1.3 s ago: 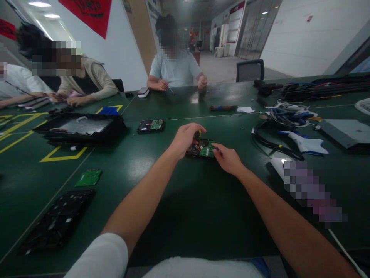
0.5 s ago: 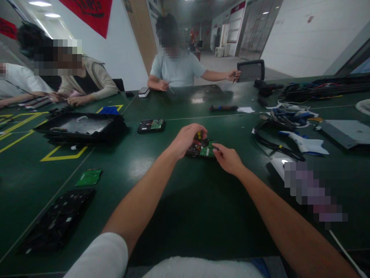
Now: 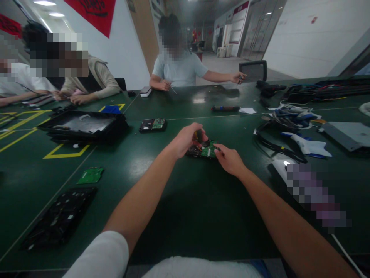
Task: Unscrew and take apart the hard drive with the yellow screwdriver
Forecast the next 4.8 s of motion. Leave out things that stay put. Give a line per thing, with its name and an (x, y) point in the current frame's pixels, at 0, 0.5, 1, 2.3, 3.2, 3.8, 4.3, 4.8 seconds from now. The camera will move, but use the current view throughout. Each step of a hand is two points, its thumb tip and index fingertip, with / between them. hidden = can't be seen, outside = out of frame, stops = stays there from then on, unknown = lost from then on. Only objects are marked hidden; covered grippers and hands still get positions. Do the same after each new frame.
left hand: (202, 124)/(205, 131) (205, 124)/(206, 134) (210, 126)/(208, 139) (203, 124)/(206, 137) (205, 126)/(206, 133) (202, 125)/(203, 131) (204, 126)/(207, 131) (203, 126)/(204, 129)

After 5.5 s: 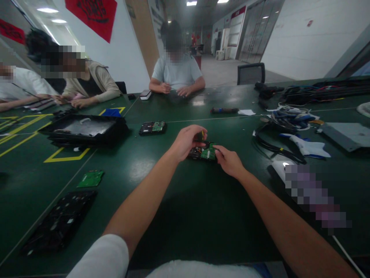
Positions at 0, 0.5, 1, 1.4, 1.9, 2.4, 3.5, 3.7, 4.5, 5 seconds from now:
yellow and black screwdriver: (199, 137) (196, 130) (197, 131) (196, 130) (191, 129) hidden hidden hidden hidden hidden
right hand: (217, 151)/(213, 146) (229, 148)/(226, 146) (234, 149)/(232, 149) (226, 154)/(227, 155) (229, 153)/(229, 154) (229, 145)/(228, 147) (215, 149)/(214, 151) (207, 153)/(206, 155) (214, 149)/(211, 146) (212, 152)/(213, 146)

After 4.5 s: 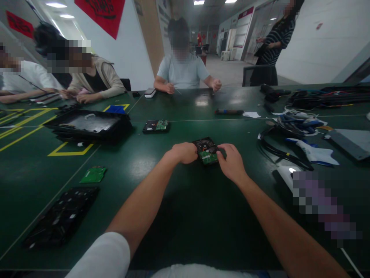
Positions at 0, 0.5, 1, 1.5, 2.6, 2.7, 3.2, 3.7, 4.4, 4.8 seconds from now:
yellow and black screwdriver: hidden hidden (189, 125) (194, 124) (195, 126) (195, 126) (196, 127) stops
left hand: (198, 157)/(196, 158) (194, 152)/(196, 148) (195, 130)/(196, 123) (200, 128)/(199, 121) (201, 131)/(199, 123) (201, 131)/(199, 124) (202, 131)/(200, 124) (203, 132)/(200, 124) (203, 132)/(202, 124) (204, 133)/(206, 125)
right hand: (219, 150)/(215, 147) (217, 154)/(217, 148) (209, 160)/(205, 156) stops

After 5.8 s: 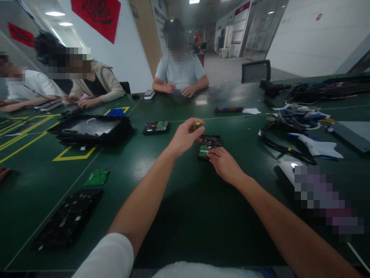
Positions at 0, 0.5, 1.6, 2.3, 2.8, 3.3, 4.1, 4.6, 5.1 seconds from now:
yellow and black screwdriver: (197, 127) (197, 133) stops
left hand: (205, 128)/(205, 125) (200, 123)/(200, 126) (198, 125)/(201, 130) (202, 126)/(206, 131) (200, 125)/(203, 130) (203, 126)/(206, 130) (205, 126)/(206, 131) (201, 126)/(204, 131) (201, 126)/(203, 131)

